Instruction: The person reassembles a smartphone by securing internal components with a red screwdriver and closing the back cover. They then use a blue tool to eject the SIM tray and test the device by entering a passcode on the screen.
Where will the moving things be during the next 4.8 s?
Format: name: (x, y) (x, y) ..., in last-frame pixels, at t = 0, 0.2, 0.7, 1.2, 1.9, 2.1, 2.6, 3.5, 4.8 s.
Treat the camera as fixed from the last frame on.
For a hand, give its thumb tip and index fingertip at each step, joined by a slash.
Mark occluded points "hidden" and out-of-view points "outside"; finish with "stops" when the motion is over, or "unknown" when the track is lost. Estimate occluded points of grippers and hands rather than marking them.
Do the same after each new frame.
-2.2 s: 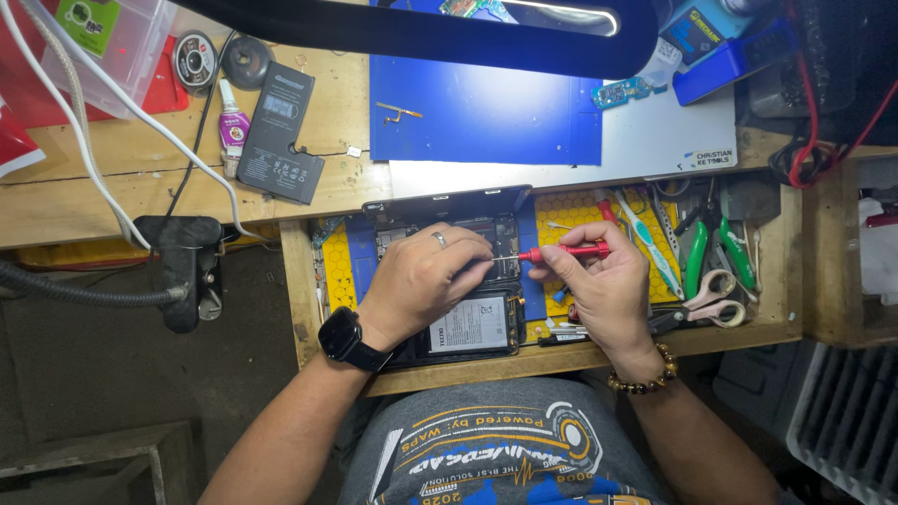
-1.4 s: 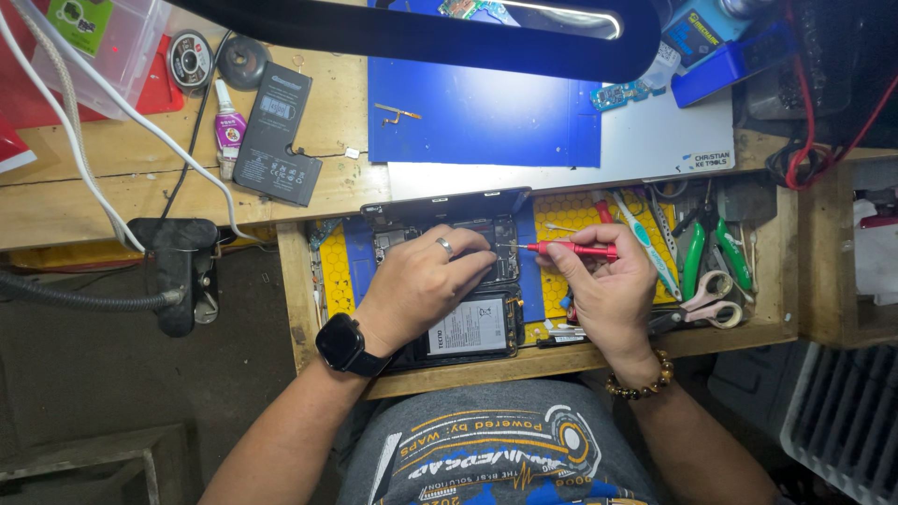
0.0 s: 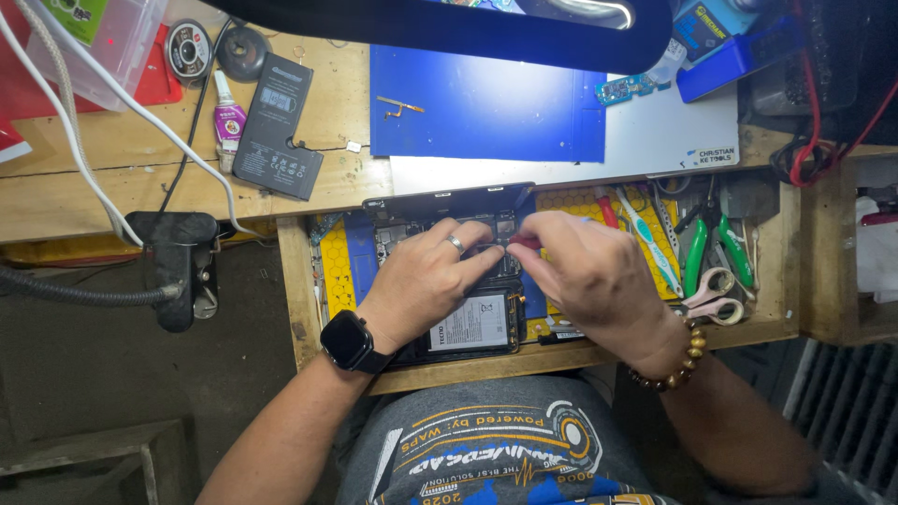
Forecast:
red precision screwdriver: (529, 243) (526, 241) (516, 237) (515, 240) (511, 245) (511, 243) (518, 238) (593, 90) (551, 220)
left hand: (471, 267)/(495, 250) (469, 268)/(495, 252) (473, 273)/(495, 251) (478, 301)/(493, 255) (486, 316)/(491, 265) (488, 316)/(494, 265) (487, 314)/(494, 264) (489, 313)/(496, 268) (478, 312)/(488, 275)
right hand: (513, 251)/(530, 233) (514, 255)/(506, 239) (512, 253)/(520, 225) (515, 256)/(516, 234) (510, 258)/(513, 227) (511, 260)/(507, 229) (514, 256)/(515, 211) (564, 87)/(564, 84) (519, 223)/(515, 217)

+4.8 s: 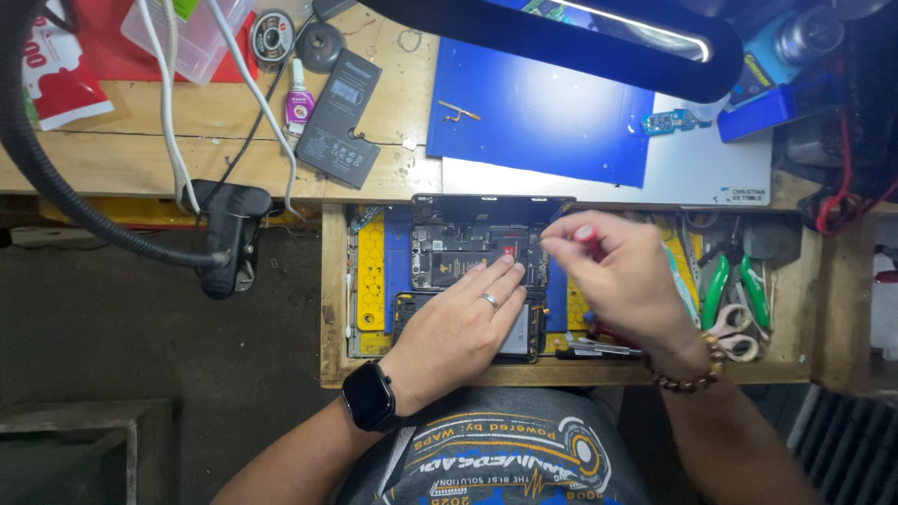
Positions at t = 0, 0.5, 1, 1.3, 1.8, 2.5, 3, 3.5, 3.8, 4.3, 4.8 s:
red precision screwdriver: (585, 240) (512, 249) (512, 248) (519, 280) (519, 290) (626, 289) (679, 110) (645, 103) (657, 134) (561, 281) (548, 291)
left hand: (504, 320)/(517, 286) (468, 309)/(481, 273) (467, 302)/(480, 269) (462, 292)/(476, 256) (471, 285)/(484, 246) (480, 278)/(487, 249) (470, 265)/(482, 246) (470, 266)/(483, 247) (475, 263)/(482, 245) (482, 275)/(478, 267) (482, 281)/(475, 273)
right hand: (554, 239)/(549, 233) (497, 252)/(495, 242) (494, 246)/(493, 232) (520, 276)/(502, 242) (526, 288)/(499, 248) (633, 272)/(594, 269) (641, 89)/(664, 65) (616, 82)/(620, 92) (640, 132)/(662, 122) (562, 289)/(569, 267) (543, 299)/(550, 278)

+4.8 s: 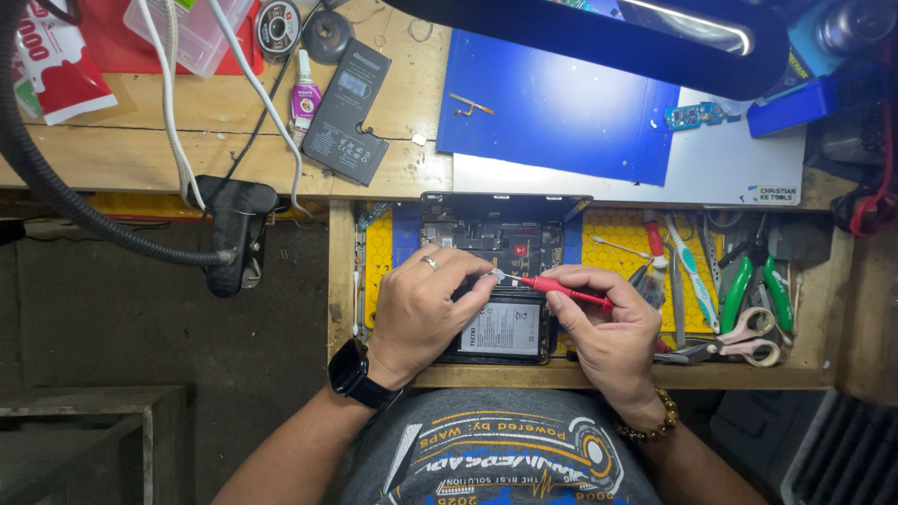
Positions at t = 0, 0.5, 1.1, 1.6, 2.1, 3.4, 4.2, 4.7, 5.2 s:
red precision screwdriver: (558, 289) (557, 291) (551, 295) (555, 295) (559, 292) (560, 261) (553, 262) (554, 261) (546, 260)
left hand: (491, 279)/(483, 271) (489, 279)/(487, 275) (490, 279)/(487, 277) (490, 280)/(487, 276) (492, 285)/(488, 279) (478, 278)/(488, 249) stops
right hand: (553, 297)/(560, 276) (551, 301)/(559, 281) (547, 311)/(557, 295) (549, 311)/(558, 294) (553, 306)/(560, 288) (551, 267)/(568, 254) (541, 269)/(553, 259) (539, 268)/(554, 258) (536, 265)/(546, 259)

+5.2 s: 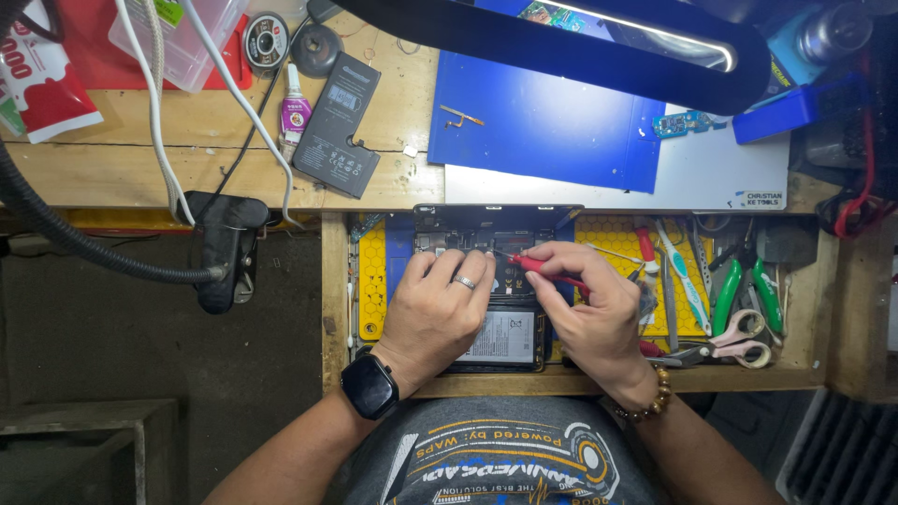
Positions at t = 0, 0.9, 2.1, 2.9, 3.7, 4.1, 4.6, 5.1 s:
right hand: (532, 273)/(542, 267) (509, 265)/(515, 243) (502, 268)/(510, 250) (505, 265)/(513, 260) (501, 262)/(521, 249) stops

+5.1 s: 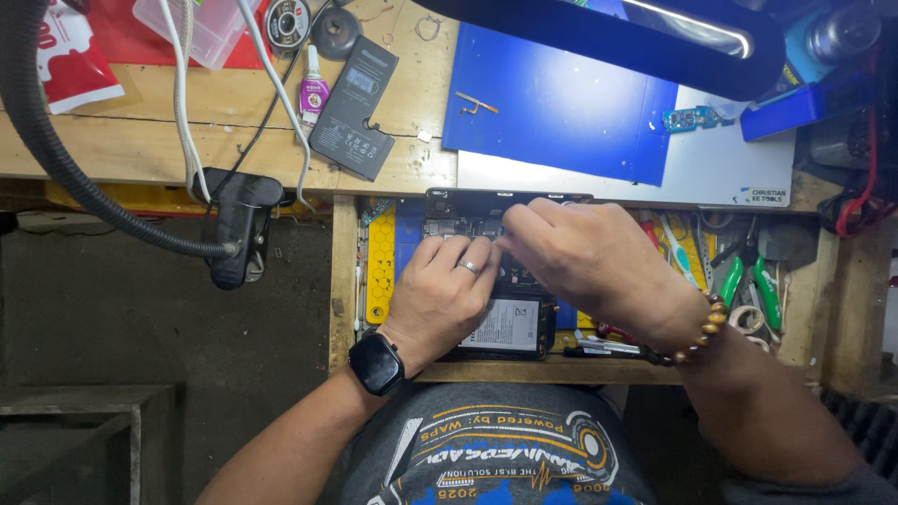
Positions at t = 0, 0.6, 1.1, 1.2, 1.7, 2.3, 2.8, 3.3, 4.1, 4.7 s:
red precision screwdriver: hidden hidden hidden hidden hidden (610, 193) (630, 90) (664, 188) (562, 274) (561, 275)
right hand: (508, 248)/(529, 238) (514, 256)/(520, 236) (513, 248)/(529, 228) (519, 256)/(513, 232) (511, 247)/(527, 229) (587, 201)/(604, 180) (613, 89)/(631, 81) (645, 182)/(671, 167) (563, 269)/(567, 264) (560, 270)/(561, 263)

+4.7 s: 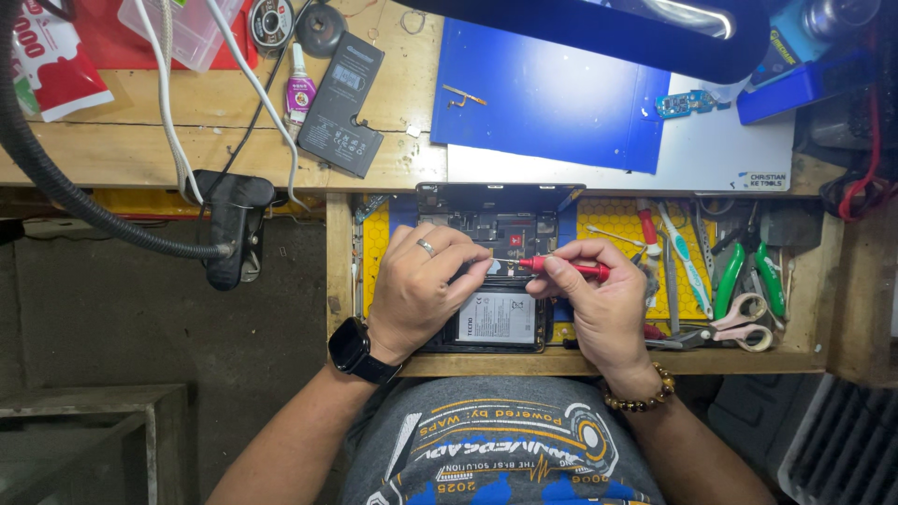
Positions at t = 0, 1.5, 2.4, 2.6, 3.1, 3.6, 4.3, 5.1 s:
red precision screwdriver: (556, 267) (553, 252) (552, 255) (541, 251) (524, 239) (534, 248) (525, 250) (522, 248)
left hand: (487, 263)/(481, 260) (471, 273)/(482, 248) stops
right hand: (554, 262)/(555, 255) (545, 249)/(557, 242) (536, 252)/(550, 246) (524, 249)/(542, 241) (504, 246)/(525, 234) (519, 253)/(537, 239) (516, 261)/(528, 247) (516, 263)/(526, 247)

